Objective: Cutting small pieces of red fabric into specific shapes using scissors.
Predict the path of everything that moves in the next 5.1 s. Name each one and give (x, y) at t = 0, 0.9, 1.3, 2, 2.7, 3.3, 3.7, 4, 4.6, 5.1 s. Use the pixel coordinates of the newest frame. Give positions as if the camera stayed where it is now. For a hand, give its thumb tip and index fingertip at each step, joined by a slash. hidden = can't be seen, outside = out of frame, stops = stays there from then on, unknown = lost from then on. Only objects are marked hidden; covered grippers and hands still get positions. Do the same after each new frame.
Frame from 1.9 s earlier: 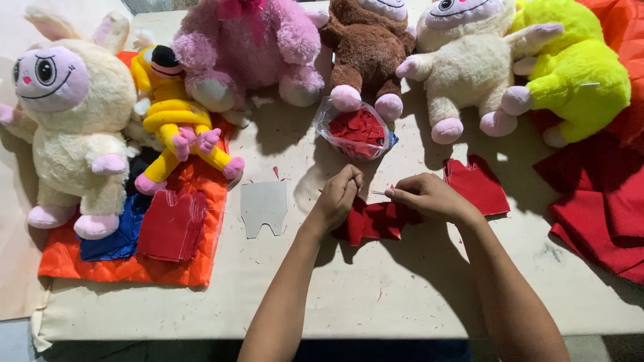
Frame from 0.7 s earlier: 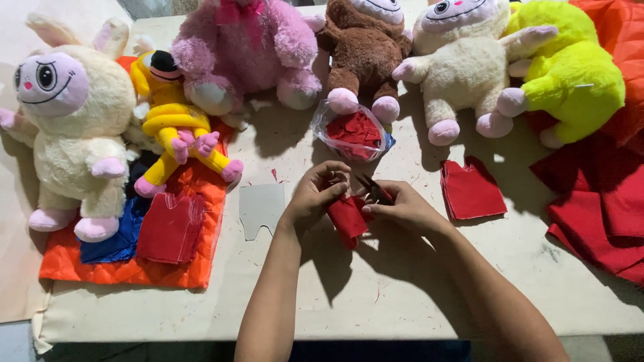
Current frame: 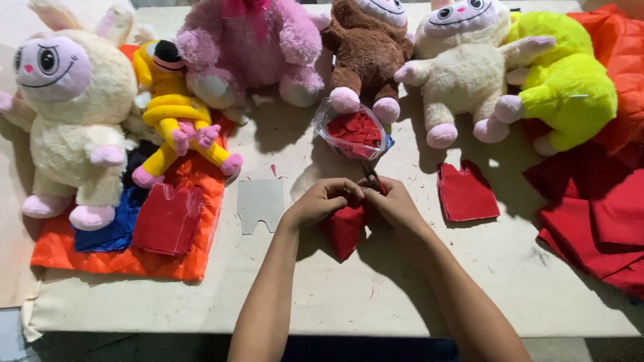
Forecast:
red fabric piece: (344, 229) (353, 220) (349, 217) (353, 227) (352, 234) stops
small thread snip scissors: (373, 179) (383, 175) (379, 187) (387, 196) hidden hidden hidden hidden (377, 203) (376, 191)
left hand: (345, 203)/(362, 195) (358, 200)/(369, 184) (361, 195)/(361, 173) (370, 217)/(377, 187) (373, 225)/(382, 194) (373, 224)/(382, 191) (372, 224)/(381, 190) (374, 227)/(384, 192) (367, 209)/(373, 170) (338, 148)/(336, 123)
right hand: (355, 193)/(356, 194) (365, 190)/(366, 188) (385, 178)/(384, 204) (390, 198)/(392, 212) (380, 200)/(388, 218) (378, 196)/(386, 217) (378, 201)/(385, 219) (376, 202)/(387, 219) (377, 199)/(384, 218) (374, 187)/(374, 203)

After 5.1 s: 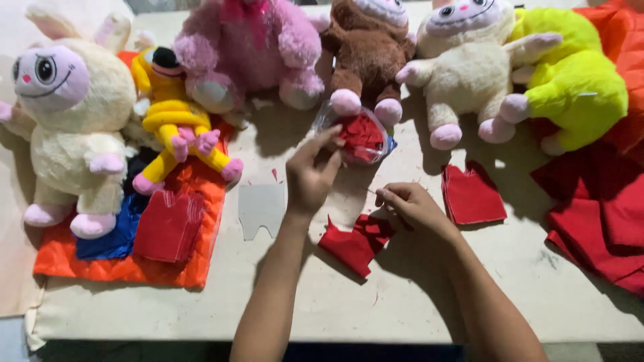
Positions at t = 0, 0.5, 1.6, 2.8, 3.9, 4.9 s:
red fabric piece: (355, 242) (361, 245) (350, 225) (349, 224) (351, 227) (376, 205)
small thread snip scissors: (380, 195) (410, 174) (386, 179) (377, 197) (373, 197) (397, 181)
left hand: (340, 152)/(338, 128) (373, 225)/(374, 201) (349, 189)/(357, 178) (362, 201)/(366, 178) (362, 202)/(361, 189) (379, 211)/(374, 189)
right hand: (378, 191)/(378, 207) (400, 178)/(399, 186) (364, 195)/(366, 186) (378, 195)/(377, 210) (372, 200)/(370, 212) (376, 190)/(380, 189)

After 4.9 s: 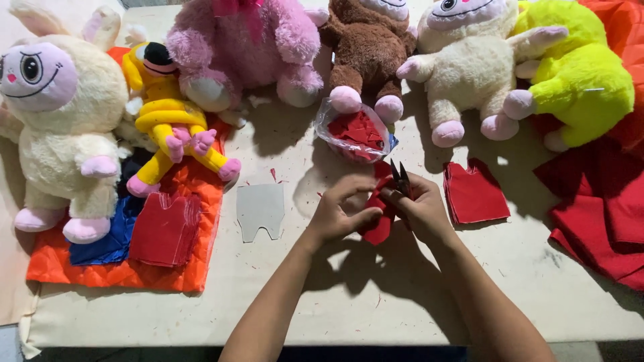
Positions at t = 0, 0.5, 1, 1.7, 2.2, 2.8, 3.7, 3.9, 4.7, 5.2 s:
red fabric piece: (379, 206) (367, 221) (379, 221) (353, 215) (354, 215) (351, 201) (349, 194) (351, 195) stops
small thread snip scissors: (401, 181) (394, 181) (398, 173) (387, 182) (394, 182) (384, 183) (378, 186) stops
left hand: (383, 212)/(377, 189) (355, 200)/(355, 176) (374, 214)/(368, 210) (372, 220)/(353, 183) (358, 207)/(361, 201) (349, 186)/(355, 177) (360, 192)/(350, 159) (364, 196)/(353, 161) (367, 200)/(356, 162) (369, 203)/(357, 160)
right hand: (378, 190)/(383, 189) (380, 192)/(379, 191) (385, 188)/(384, 186) (391, 181)/(381, 184) (393, 183)/(386, 177) (393, 178)/(381, 193) (382, 183)/(374, 203) (381, 185)/(375, 208) (378, 184)/(372, 207) (377, 184)/(370, 206)

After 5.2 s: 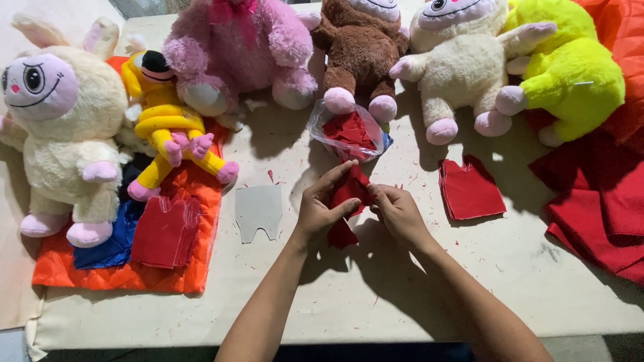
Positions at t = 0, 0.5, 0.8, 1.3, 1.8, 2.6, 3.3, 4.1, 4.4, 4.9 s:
red fabric piece: (348, 198) (348, 199) (349, 200) (352, 202) (354, 204) (319, 192) (326, 194) (340, 202) (347, 194) (339, 211)
small thread snip scissors: (370, 188) (371, 187) (372, 186) (370, 184) (372, 183) (368, 186) (369, 166) (375, 175) (371, 187) (365, 192)
left hand: (362, 202)/(349, 160) (366, 205)/(352, 161) (365, 204)/(352, 161) (368, 207)/(351, 157) (373, 212)/(357, 159) (316, 175)/(316, 148) (332, 179)/(311, 160) (341, 191)/(341, 171) (335, 191)/(343, 179) (344, 195)/(349, 176)
right hand: (371, 183)/(364, 205) (372, 182)/(367, 206) (373, 181)/(369, 207) (375, 182)/(372, 208) (375, 179)/(370, 205) (374, 194)/(372, 179) (359, 171)/(353, 156) (378, 171)/(367, 182) (377, 181)/(368, 194) (372, 187)/(366, 204)

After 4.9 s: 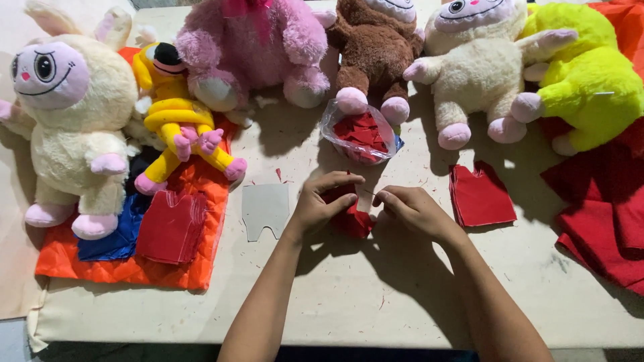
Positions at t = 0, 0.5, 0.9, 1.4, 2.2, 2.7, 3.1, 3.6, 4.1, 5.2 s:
red fabric piece: (349, 213) (352, 218) (354, 221) (354, 223) (354, 227) (356, 234) (352, 224) (353, 202) (359, 209) (340, 202)
small thread snip scissors: (375, 195) (367, 200) (367, 201) (366, 201) (363, 201) (386, 180) (375, 121) (391, 186) (392, 180) (382, 186)
left hand: (355, 197)/(361, 178) (363, 209)/(370, 180) (364, 211)/(371, 179) (365, 213)/(371, 179) (366, 221)/(372, 179) (369, 229)/(373, 171) (360, 214)/(365, 182) (334, 196)/(337, 174) (365, 211)/(365, 175) (327, 187)/(344, 188)
right hand: (382, 190)/(375, 206) (368, 199)/(371, 217) (367, 198)/(371, 217) (365, 200)/(369, 217) (365, 200)/(371, 219) (370, 191)/(374, 202) (371, 128)/(373, 131) (393, 190)/(383, 182) (370, 196)/(373, 191) (387, 177)/(382, 206)

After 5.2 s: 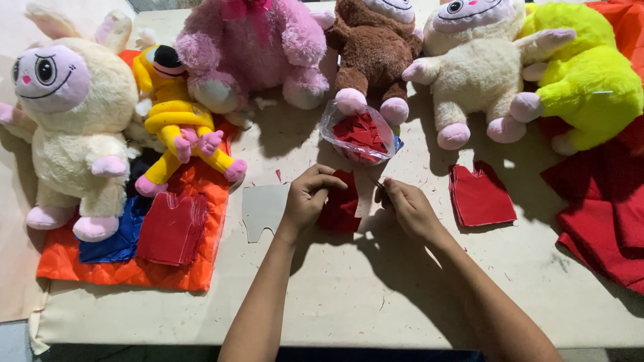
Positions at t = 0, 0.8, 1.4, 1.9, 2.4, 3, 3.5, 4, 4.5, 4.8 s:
red fabric piece: (339, 203) (351, 211) (352, 214) (353, 216) (356, 215) (359, 216) (347, 200) (353, 204) (372, 205) (370, 201)
small thread snip scissors: (381, 187) (378, 192) (373, 192) (374, 193) hidden hidden (376, 203) (389, 193) (402, 185) (404, 184)
left hand: (327, 188)/(344, 189) (362, 202)/(362, 178) (365, 205)/(365, 178) (369, 212)/(369, 180) (373, 218)/(372, 183) (372, 223)/(373, 182) (359, 193)/(342, 141) (363, 193)/(345, 154) (362, 190)/(354, 161) (364, 196)/(356, 186)
right hand: (386, 177)/(382, 207) (377, 189)/(379, 212) (374, 191)/(377, 212) (372, 191)/(375, 214) (371, 193)/(370, 212) (368, 193)/(364, 213) (375, 197)/(375, 217) (375, 208)/(370, 198) (381, 193)/(385, 189) (377, 191)/(380, 186)

